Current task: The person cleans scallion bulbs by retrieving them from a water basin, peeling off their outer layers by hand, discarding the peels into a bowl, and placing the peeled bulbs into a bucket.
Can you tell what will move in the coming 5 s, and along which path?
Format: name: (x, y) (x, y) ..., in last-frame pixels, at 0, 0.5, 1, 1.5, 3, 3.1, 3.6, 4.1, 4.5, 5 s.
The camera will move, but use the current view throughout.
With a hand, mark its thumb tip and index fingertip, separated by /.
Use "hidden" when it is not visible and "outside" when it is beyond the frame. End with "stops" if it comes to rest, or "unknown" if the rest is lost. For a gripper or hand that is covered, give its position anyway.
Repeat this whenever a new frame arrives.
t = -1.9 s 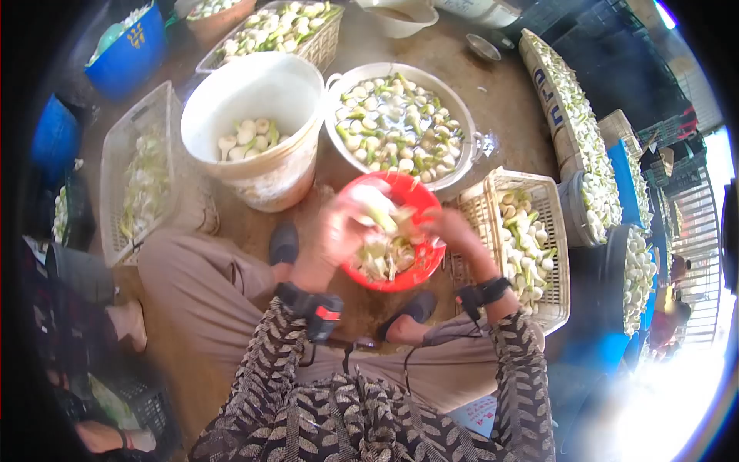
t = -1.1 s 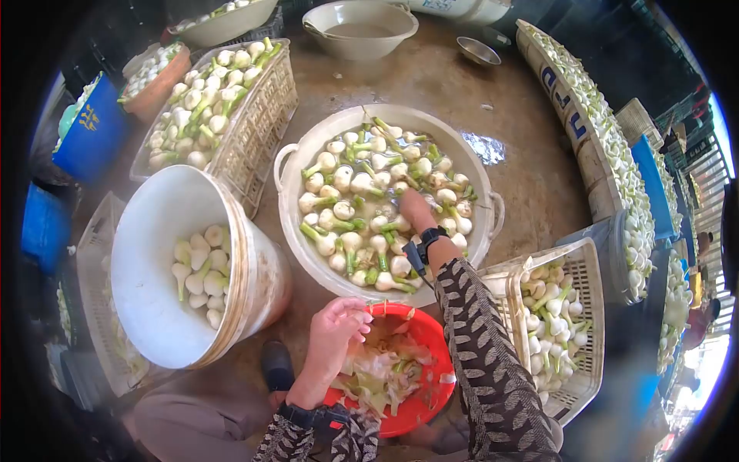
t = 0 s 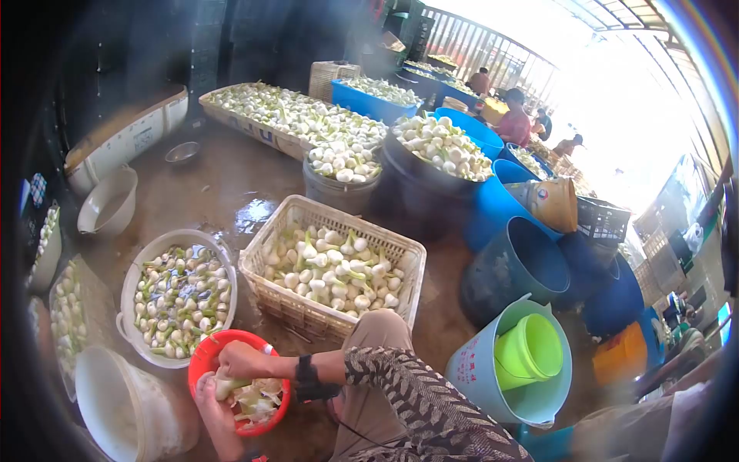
white scallion bulb with green stem: (226, 382) (199, 429) (154, 432) (165, 417) (98, 432) (98, 432) hidden hidden hidden hidden
white scallion bulb with green stem: hidden hidden hidden hidden hidden hidden (191, 355) (203, 370) (207, 375) (217, 395)
left hand: (207, 376)/(210, 369) (203, 382)/(209, 377) (160, 420)/(156, 400) (170, 407)/(170, 389) (155, 359)/(158, 353) (156, 362)/(155, 357) (168, 372)/(161, 360) (181, 393)/(169, 381) (182, 401)/(169, 390) (177, 410)/(190, 399)
right hand: (224, 371)/(229, 369) (214, 374)/(211, 373) (209, 372)/(203, 360) (186, 381)/(187, 382) (173, 350)/(162, 338) (162, 343)/(156, 333) (165, 356)/(165, 352) (184, 374)/(187, 375) (188, 364)/(197, 364) (194, 399)/(192, 397)

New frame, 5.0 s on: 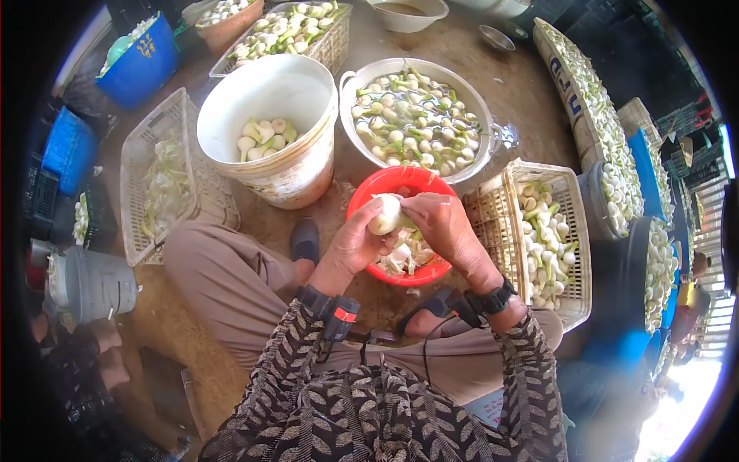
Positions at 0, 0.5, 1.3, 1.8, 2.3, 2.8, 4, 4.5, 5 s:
white scallion bulb with green stem: (385, 214) (394, 222) (389, 213) (241, 128) (252, 141) hidden hidden hidden hidden
white scallion bulb with green stem: hidden hidden hidden hidden hidden hidden hidden (408, 205) (377, 213)
left hand: (374, 192)/(396, 199) (395, 213)/(409, 208) (377, 193)/(402, 188) (325, 125)/(341, 119) (389, 146)/(394, 150) (388, 164)/(397, 177) (378, 196)/(380, 203) (377, 203)/(393, 203) (355, 217)/(370, 204)
right hand: (410, 207)/(408, 203) (422, 208)/(420, 210) (482, 176)/(476, 173) (429, 141)/(431, 148) (414, 150)/(418, 150) (414, 192)/(417, 188) (398, 214)/(398, 212) (418, 213)/(415, 199) (461, 194)/(467, 179)

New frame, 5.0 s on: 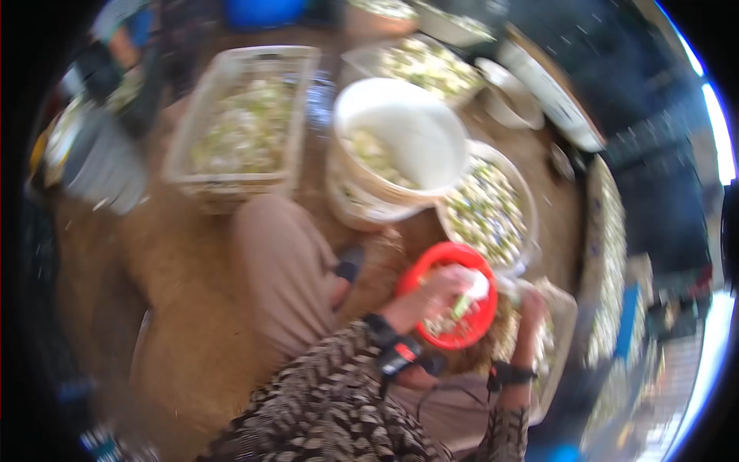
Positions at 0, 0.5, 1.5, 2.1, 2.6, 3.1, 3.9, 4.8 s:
white scallion bulb with green stem: (472, 288) (470, 283) (426, 132) (417, 173) (417, 173) hidden hidden hidden
white scallion bulb with green stem: hidden hidden hidden hidden (487, 235) (500, 279) (484, 293) (486, 301)
left hand: (469, 286)/(479, 281) (477, 277)/(484, 271) (455, 164)/(483, 167) (480, 225)/(480, 223) (478, 223)/(490, 230) (506, 283)/(502, 268) (481, 280)/(489, 281) (497, 301)/(498, 285)
right hand: (515, 295)/(522, 286) (491, 284)/(490, 284) (502, 267)/(501, 270) (467, 208)/(468, 205) (498, 241)/(498, 237) (517, 287)/(513, 284) (506, 296)/(508, 290) (499, 300)/(497, 299)

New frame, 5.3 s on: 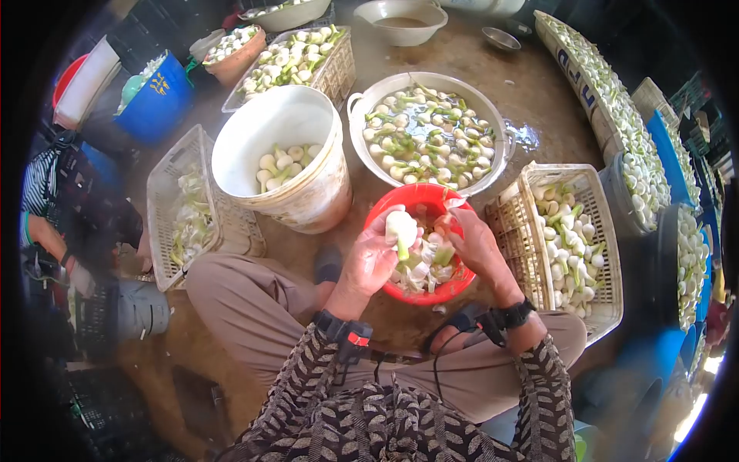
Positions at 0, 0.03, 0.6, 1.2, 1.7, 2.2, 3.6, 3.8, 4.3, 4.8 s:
white scallion bulb with green stem: (401, 229) (400, 228) (399, 224) (372, 211) (419, 229) (405, 218) (389, 220) (385, 209) (400, 219) (397, 211)
left hand: (395, 236)/(405, 208) (394, 236)/(405, 208) (417, 223)/(412, 203) (419, 220)/(420, 205) (418, 221)/(429, 211) (406, 221)/(412, 194) (410, 235)/(400, 200) (393, 215)/(391, 190) (424, 229)/(410, 202) (392, 206)/(411, 197)
right hand: (451, 220)/(451, 219) (447, 222)/(447, 219) (428, 239)/(430, 238) (436, 231)/(441, 238) (447, 219)/(443, 225) (427, 218)/(423, 218) (438, 229)/(444, 231) (433, 225)/(435, 227) (437, 219)/(440, 226) (420, 219)/(425, 214)

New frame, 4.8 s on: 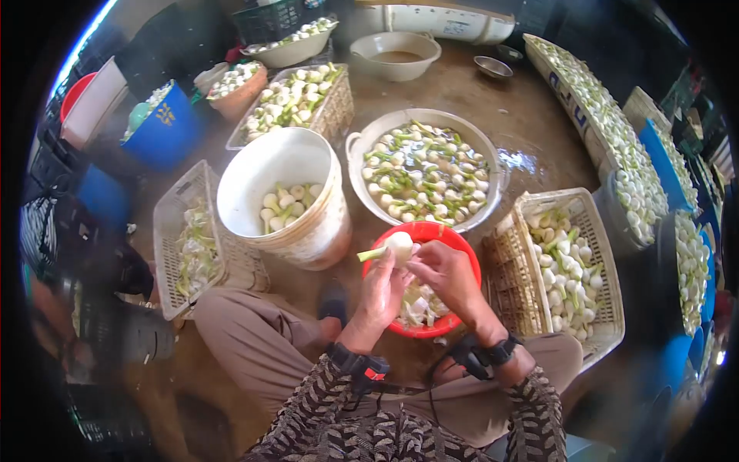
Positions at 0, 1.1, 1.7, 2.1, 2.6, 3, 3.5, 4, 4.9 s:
white scallion bulb with green stem: (396, 248) (394, 246) (288, 246) (288, 246) (288, 246) (288, 246) hidden hidden hidden
white scallion bulb with green stem: hidden hidden hidden hidden hidden (425, 181) (385, 240) (366, 290) (413, 293)
left hand: (387, 248)/(406, 238) (373, 243)/(392, 235) (406, 209)/(410, 206) (415, 210)/(417, 208) (413, 206)/(415, 205) (419, 193)/(405, 176) (393, 242)/(386, 225) (356, 287)/(372, 264) (412, 298)/(416, 276)
right hand: (414, 260)/(418, 254) (437, 266)/(440, 271) (466, 172)/(468, 175) (440, 185)/(442, 186) (443, 161)/(443, 155) (425, 185)/(422, 159) (404, 233)/(409, 238) (421, 265)/(416, 254) (424, 283)/(426, 284)

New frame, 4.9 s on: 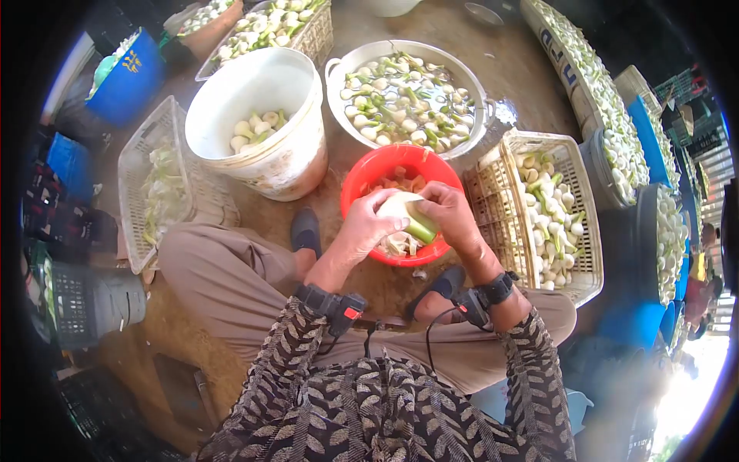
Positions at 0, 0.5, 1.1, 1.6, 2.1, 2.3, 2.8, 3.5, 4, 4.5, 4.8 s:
white scallion bulb with green stem: (403, 213) (391, 194) (374, 195) (247, 102) hidden hidden hidden hidden hidden hidden hidden
white scallion bulb with green stem: hidden hidden hidden hidden hidden hidden hidden (407, 125) (400, 176) (406, 184) (408, 181)
small pale scrap of scallion peel: (420, 275) (420, 275) (420, 275) (420, 275) (443, 239) (457, 217) hidden hidden hidden hidden hidden
left hand: (404, 217)/(406, 194) (394, 195)/(398, 176) (371, 219)/(389, 193) (259, 92)/(280, 83) (392, 159)/(399, 149) (401, 159)/(410, 154) (422, 173)/(424, 159) (409, 127)/(403, 113) (410, 181)/(395, 166) (417, 189)/(402, 175) (417, 184)/(402, 169)
right hand: (416, 201)/(417, 203) (421, 189)/(418, 194) (480, 154)/(477, 154) (432, 270)/(433, 276) (424, 280)/(424, 285) (453, 204)/(455, 220) (418, 98)/(424, 100) (418, 117)/(413, 115) (421, 172)/(419, 172) (428, 182)/(427, 184) (433, 178)/(434, 182)

